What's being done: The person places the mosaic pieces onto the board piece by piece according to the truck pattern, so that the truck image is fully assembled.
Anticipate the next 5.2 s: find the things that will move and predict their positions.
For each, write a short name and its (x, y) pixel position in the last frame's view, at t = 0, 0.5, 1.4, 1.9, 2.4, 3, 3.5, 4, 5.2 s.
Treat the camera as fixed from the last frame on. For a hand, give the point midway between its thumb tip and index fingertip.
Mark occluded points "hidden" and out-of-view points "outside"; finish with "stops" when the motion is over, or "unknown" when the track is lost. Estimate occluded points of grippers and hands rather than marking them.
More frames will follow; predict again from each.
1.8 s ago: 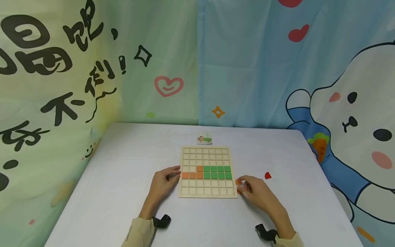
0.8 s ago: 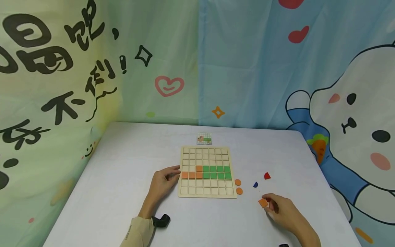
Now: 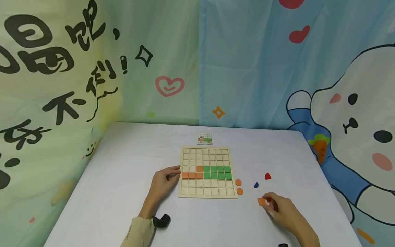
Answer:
orange square tile: (261, 202) (261, 201) (249, 191) (241, 185) (230, 178) (218, 172) (211, 167) (205, 164) (200, 162)
right hand: (265, 201) (265, 201) (253, 192) (245, 184) (234, 177) (223, 172) (216, 166) (210, 163) (205, 161)

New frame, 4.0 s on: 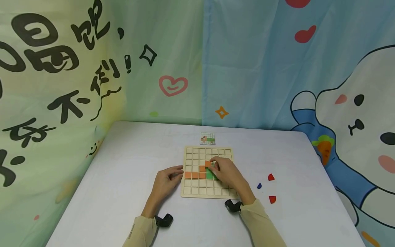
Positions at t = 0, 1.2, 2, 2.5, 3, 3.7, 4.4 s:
right hand: (213, 163) (208, 161) (213, 161) (237, 166) (260, 172) (274, 176) (274, 177)

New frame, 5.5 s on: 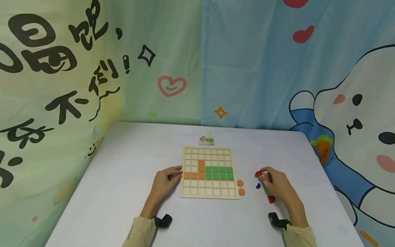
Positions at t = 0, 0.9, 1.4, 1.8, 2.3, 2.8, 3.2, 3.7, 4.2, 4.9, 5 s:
red quarter-circle tile: (259, 174) (234, 170) (224, 169) (215, 167) (206, 165) (201, 163) (197, 161) stops
right hand: (263, 174) (238, 170) (227, 168) (218, 166) (211, 165) (205, 163) (202, 160) (200, 161) (200, 162) (209, 165) (214, 169)

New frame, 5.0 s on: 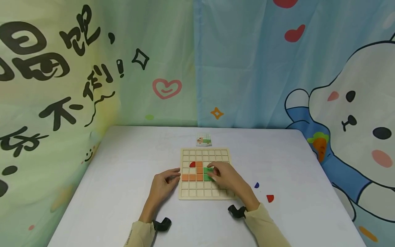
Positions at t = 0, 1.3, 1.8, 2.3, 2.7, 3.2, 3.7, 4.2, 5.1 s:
red quarter-circle tile: (270, 198) (270, 197) (270, 197) (268, 197) (268, 196) (267, 196) (266, 195) (259, 189) (229, 182)
right hand: (212, 170) (267, 194) (272, 198) (269, 196) (272, 196) (272, 198) (270, 195) (264, 189) (235, 182)

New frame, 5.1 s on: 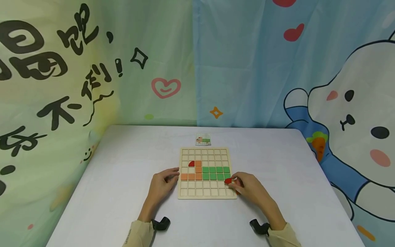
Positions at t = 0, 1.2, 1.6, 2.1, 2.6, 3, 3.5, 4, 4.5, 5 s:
red quarter-circle tile: (228, 181) (201, 175) (194, 174) (186, 171) stops
right hand: (234, 182) (207, 175) (200, 173) (193, 169) (191, 168) (191, 169) (195, 168) (214, 173) (238, 177) (258, 182)

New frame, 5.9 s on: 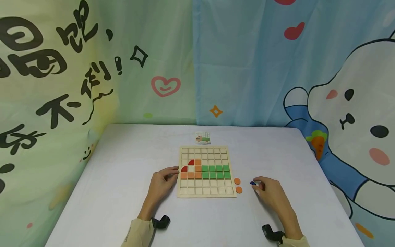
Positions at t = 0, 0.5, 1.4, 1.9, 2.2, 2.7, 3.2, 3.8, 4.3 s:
small blue tile: (253, 183) (253, 183) (250, 182) (243, 179) (237, 176) (224, 175) (214, 174) (208, 171) (200, 170)
right hand: (256, 182) (256, 183) (254, 182) (247, 178) (242, 176) (229, 175) (219, 174) (212, 172) (204, 170)

